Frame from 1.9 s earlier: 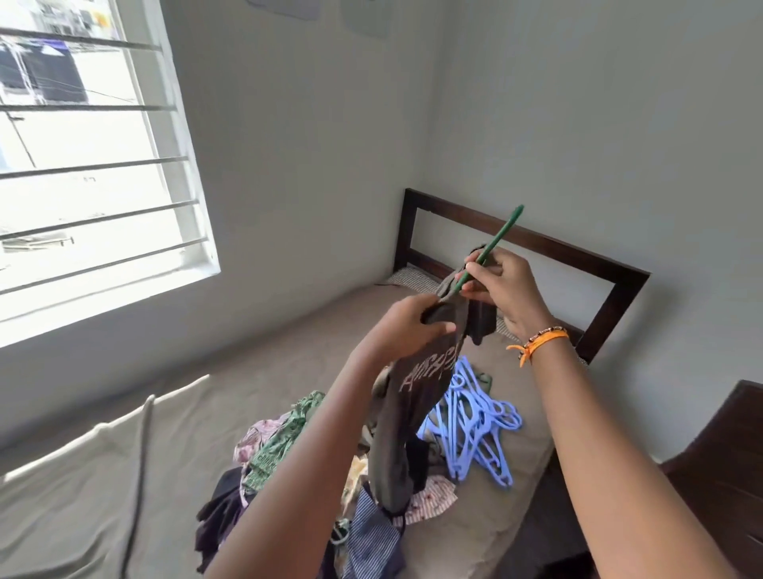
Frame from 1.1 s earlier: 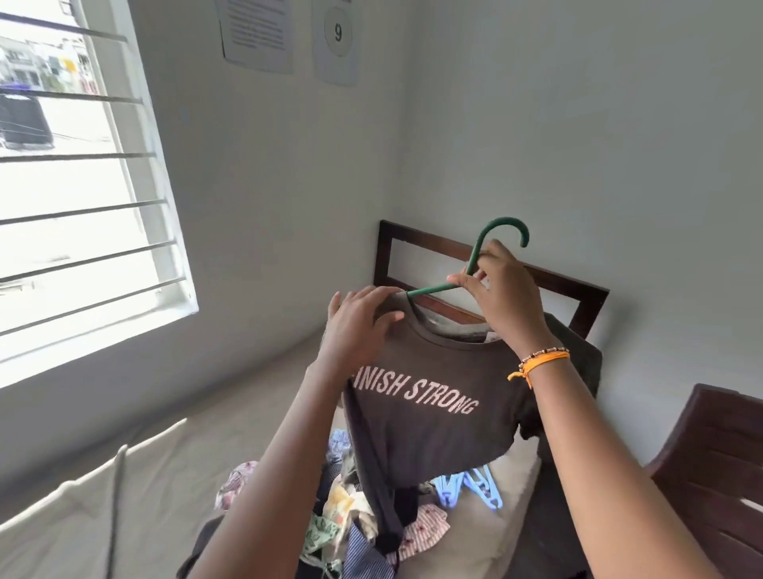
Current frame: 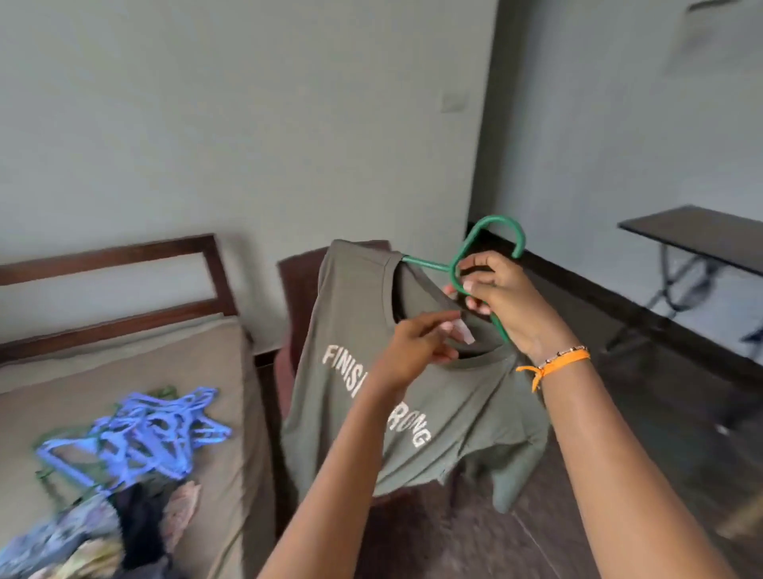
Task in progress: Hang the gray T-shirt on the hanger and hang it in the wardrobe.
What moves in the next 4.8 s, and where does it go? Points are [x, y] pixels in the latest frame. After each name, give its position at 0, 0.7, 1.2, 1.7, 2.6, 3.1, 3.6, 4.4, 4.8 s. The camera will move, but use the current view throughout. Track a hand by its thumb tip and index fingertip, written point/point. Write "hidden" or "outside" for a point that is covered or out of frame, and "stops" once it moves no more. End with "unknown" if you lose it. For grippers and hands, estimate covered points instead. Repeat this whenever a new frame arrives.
gray printed T-shirt: [411, 400] outside outside outside outside outside outside outside outside
green plastic hanger: [454, 270] outside outside outside hidden hidden hidden hidden hidden
left hand: [446, 328]/[460, 318] outside outside outside outside outside outside outside outside
right hand: [466, 286]/[460, 271] outside outside unknown

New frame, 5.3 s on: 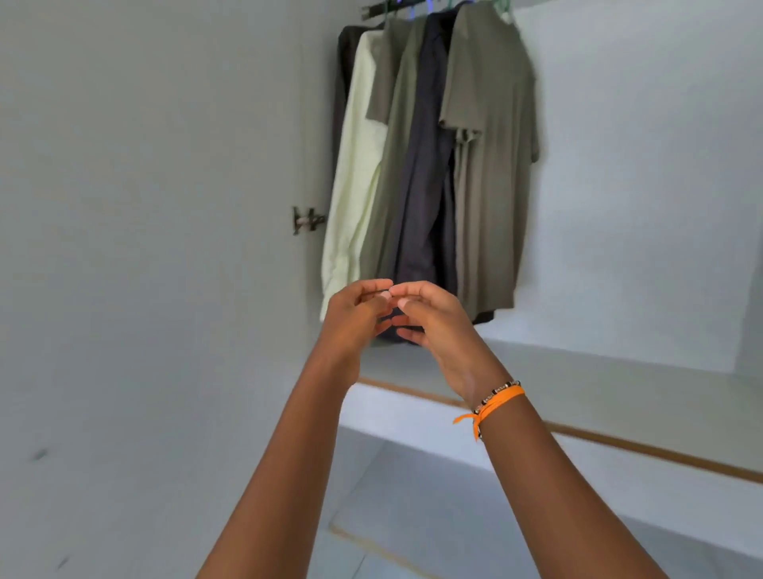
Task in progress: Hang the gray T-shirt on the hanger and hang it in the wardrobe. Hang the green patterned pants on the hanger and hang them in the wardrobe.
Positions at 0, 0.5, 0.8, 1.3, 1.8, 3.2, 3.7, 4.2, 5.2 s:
left hand: [385, 299]/[393, 288] outside unknown
right hand: [403, 305]/[386, 297] outside unknown

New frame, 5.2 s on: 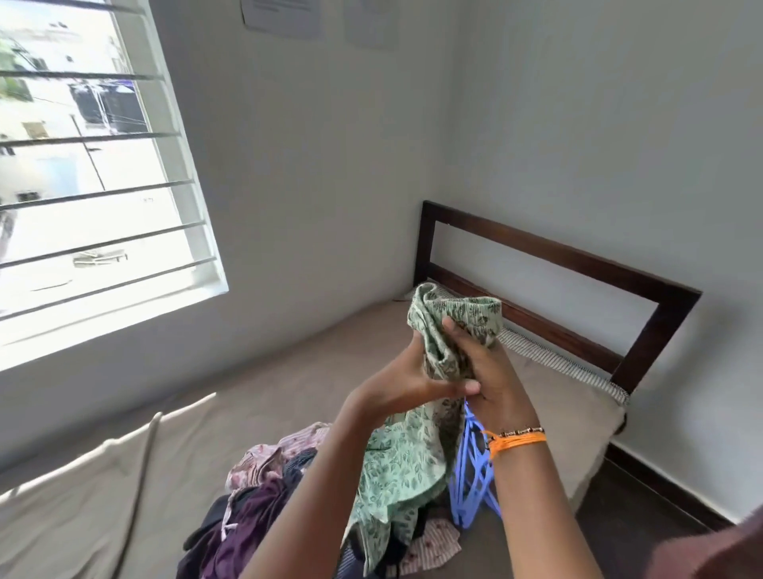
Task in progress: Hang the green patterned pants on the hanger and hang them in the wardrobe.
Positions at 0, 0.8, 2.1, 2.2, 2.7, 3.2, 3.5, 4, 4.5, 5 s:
green leaf-patterned pants: [417, 424] [451, 337] [411, 308] [401, 381] [419, 333] [429, 354] [422, 400] [425, 338] [412, 382] [402, 288]
left hand: [478, 383]/[461, 334] [477, 228]/[486, 216] [384, 236]/[428, 277] [409, 314]/[415, 334] [393, 307]/[404, 306] [399, 289]/[403, 284] [395, 290]/[403, 294] [389, 265]/[405, 262] [378, 291]/[384, 298] [360, 231]/[370, 231]
right hand: [441, 324]/[431, 316] [533, 191]/[490, 193] [525, 239]/[464, 284] [465, 318]/[444, 356] [463, 297]/[463, 291] [486, 270]/[476, 264] [495, 279]/[481, 287] [484, 265]/[471, 258] [456, 297]/[454, 301] [453, 222]/[448, 233]

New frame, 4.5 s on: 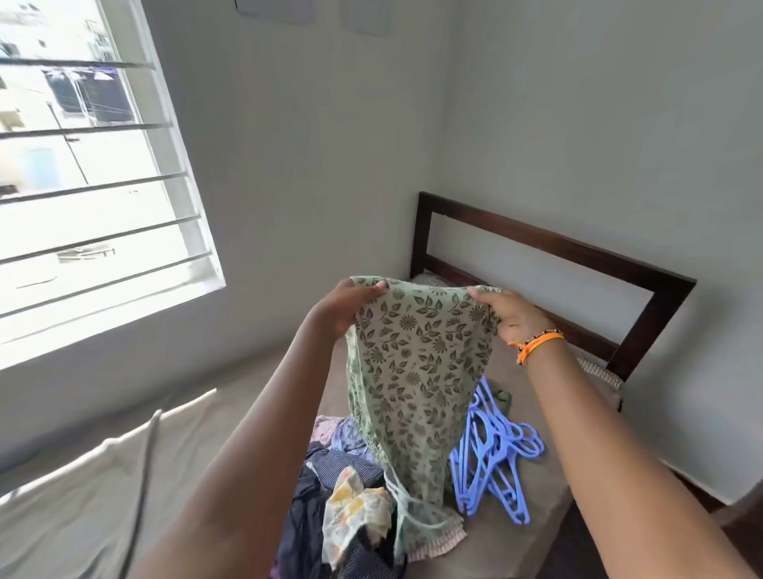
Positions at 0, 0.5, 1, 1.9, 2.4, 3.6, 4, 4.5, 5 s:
green leaf-patterned pants: [420, 376] [407, 279] [394, 471] [382, 494] [387, 482] [388, 475] stops
blue plastic hanger: hidden hidden hidden [484, 435] [505, 394] [362, 571] [372, 577] [399, 508] [399, 508]
left hand: [385, 287]/[391, 293] [366, 226]/[375, 226] [364, 533]/[342, 539] outside [403, 564]/[404, 562] outside outside [345, 538]/[356, 517] [353, 505]/[346, 510]
right hand: [464, 291]/[460, 295] [460, 215]/[454, 227] [448, 515]/[454, 531] [469, 465]/[472, 476] [503, 448]/[503, 447] outside/[390, 574] [412, 523]/[409, 537] [427, 560]/[407, 532] [441, 539]/[429, 538]

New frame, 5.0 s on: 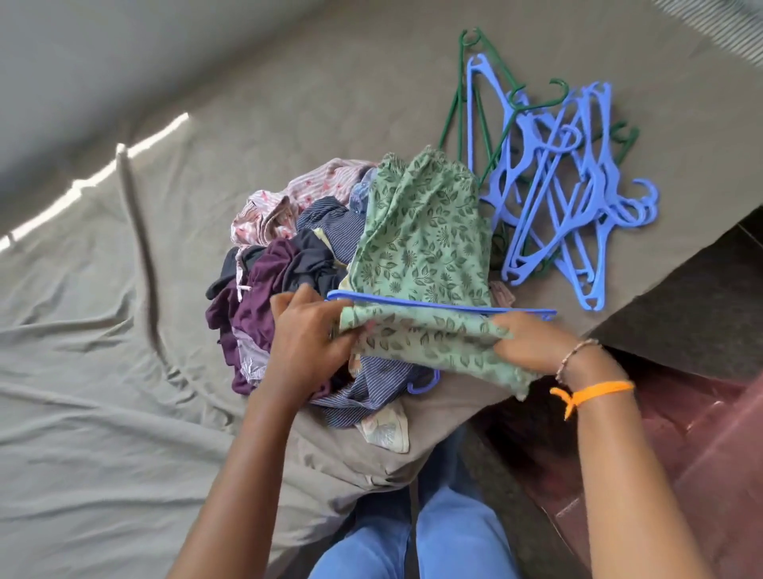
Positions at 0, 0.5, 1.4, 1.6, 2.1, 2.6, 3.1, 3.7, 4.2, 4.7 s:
green leaf-patterned pants: [423, 263] [429, 219] [509, 180] [589, 218] outside hidden hidden hidden hidden hidden
blue plastic hanger: [439, 313] [439, 313] [664, 205] outside hidden hidden hidden hidden hidden hidden
left hand: [367, 318]/[361, 313] [378, 245]/[386, 235] [416, 338]/[433, 315] [539, 397]/[546, 315] outside unknown
right hand: [491, 350]/[473, 340] [484, 306]/[471, 287] [601, 240]/[580, 243] outside unknown

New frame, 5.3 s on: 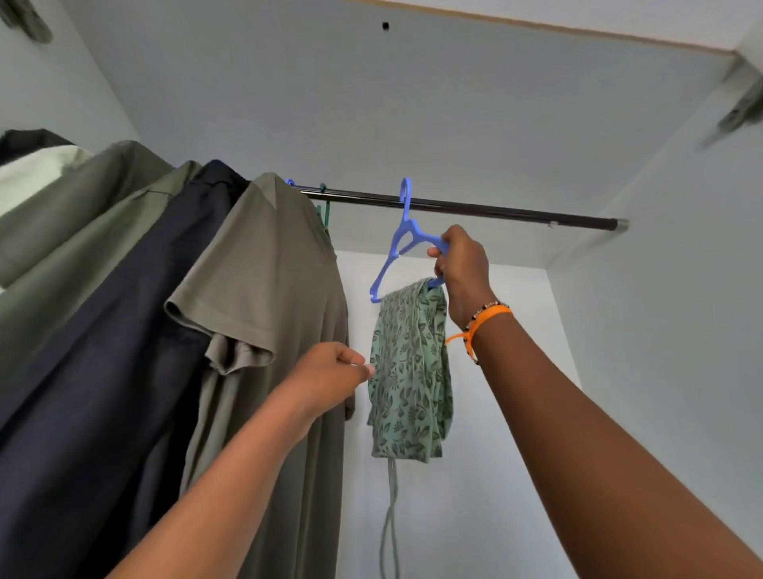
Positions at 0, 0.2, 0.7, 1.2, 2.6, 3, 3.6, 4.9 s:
green leaf-patterned pants: [411, 370] [390, 344] [339, 349] [325, 361] [325, 361] hidden hidden hidden
blue plastic hanger: [409, 239] [400, 231] [341, 237] [323, 219] hidden hidden hidden hidden
left hand: [372, 366]/[366, 375] [366, 337]/[358, 338] [340, 321]/[335, 298] [323, 342]/[317, 323] unknown
right hand: [446, 238]/[436, 254] [430, 216]/[425, 226] [346, 223]/[342, 235] [323, 289]/[302, 286] unknown

